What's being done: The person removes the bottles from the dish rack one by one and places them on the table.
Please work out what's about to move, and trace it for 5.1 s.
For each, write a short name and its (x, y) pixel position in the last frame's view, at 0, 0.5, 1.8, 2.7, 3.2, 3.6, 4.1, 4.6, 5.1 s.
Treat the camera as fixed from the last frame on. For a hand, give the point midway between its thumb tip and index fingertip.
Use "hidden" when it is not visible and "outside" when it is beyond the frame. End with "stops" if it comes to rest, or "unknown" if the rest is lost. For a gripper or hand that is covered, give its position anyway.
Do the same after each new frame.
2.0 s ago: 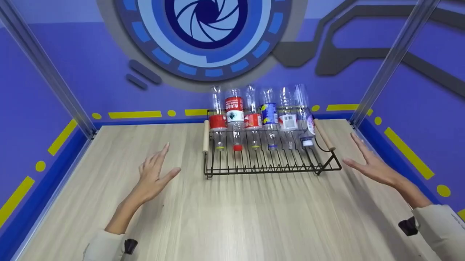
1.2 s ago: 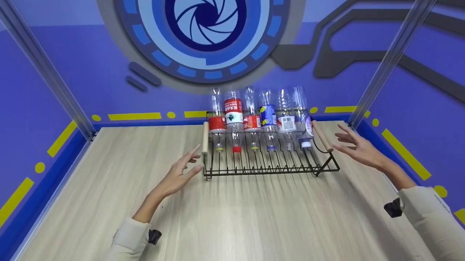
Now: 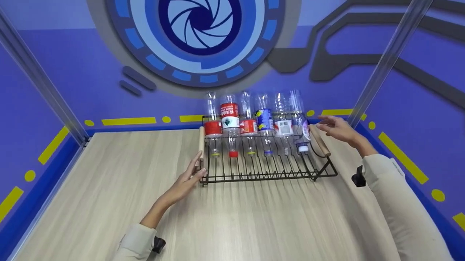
clear bottle with purple label and white cap: (299, 122) (299, 122) (299, 122) (299, 121) (300, 119) (300, 117) (307, 110) (305, 113) (283, 131)
right hand: (318, 124) (308, 120) (303, 124) (302, 125) (302, 125) (304, 122) (309, 114) (307, 117) (288, 135)

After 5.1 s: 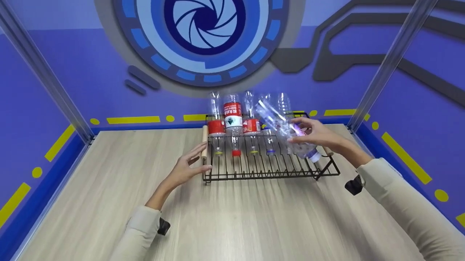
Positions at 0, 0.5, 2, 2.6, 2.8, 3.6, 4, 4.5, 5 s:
clear bottle with purple label and white cap: (286, 130) (272, 154) (248, 182) (244, 180) (238, 170) (179, 127) (167, 131) (167, 132) (174, 132)
right hand: (291, 135) (278, 156) (261, 181) (275, 169) (291, 152) (329, 140) (326, 144) stops

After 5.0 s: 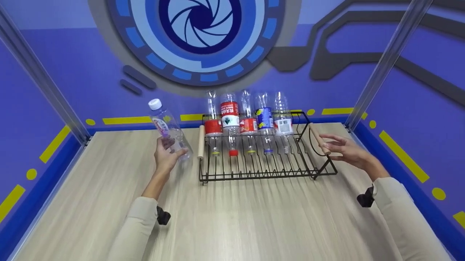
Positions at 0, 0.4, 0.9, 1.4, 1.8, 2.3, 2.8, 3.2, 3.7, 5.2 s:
clear bottle with purple label and white cap: (170, 132) (175, 137) (185, 134) (190, 134) stops
left hand: (181, 146) (187, 146) (192, 147) (194, 147) (191, 148) (193, 151) (209, 158) stops
right hand: (324, 143) (324, 143) (323, 143) (323, 143) (323, 143) (324, 143) (324, 142) (324, 143) (321, 126) (290, 129)

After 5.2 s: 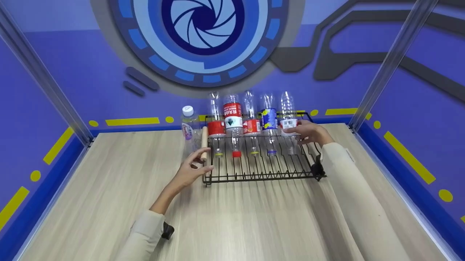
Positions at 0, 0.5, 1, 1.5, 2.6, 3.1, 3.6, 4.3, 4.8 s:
capless clear bottle with white and red label: (289, 123) (293, 119) (286, 119) (270, 140) (264, 167) (259, 168) (256, 170) (246, 161) (226, 145)
left hand: (214, 160) (213, 161) (214, 160) (213, 160) (210, 156) (235, 166) (242, 175) (227, 165) (207, 155)
right hand: (293, 130) (295, 125) (292, 124) (278, 146) (275, 168) (271, 170) (269, 171) (284, 155) (308, 143)

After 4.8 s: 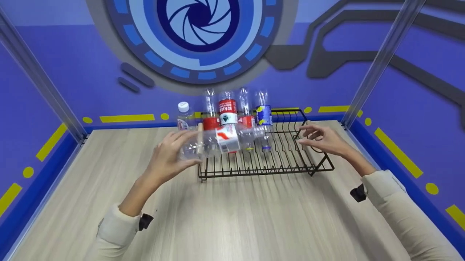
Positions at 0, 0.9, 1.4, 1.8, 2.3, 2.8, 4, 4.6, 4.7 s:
capless clear bottle with white and red label: (222, 140) (155, 110) (155, 117) (159, 130) (165, 136) (167, 133) stops
left hand: (203, 150) (164, 133) (164, 138) (168, 145) (171, 149) (172, 147) (161, 147) (193, 159) (199, 161)
right hand: (301, 138) (320, 140) stops

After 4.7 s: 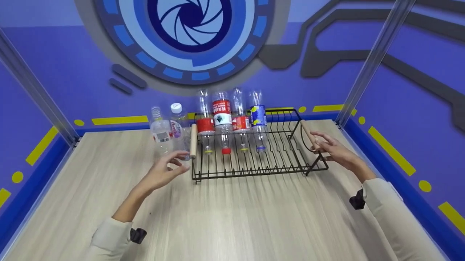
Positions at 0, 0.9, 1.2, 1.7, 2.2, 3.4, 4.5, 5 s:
clear bottle with blue and yellow label: (259, 120) (259, 120) (259, 120) (259, 120) (259, 120) (258, 120) (278, 107) (268, 114)
right hand: (315, 139) (315, 138) (314, 139) (316, 124) (292, 119) (264, 127) (286, 117) (280, 123)

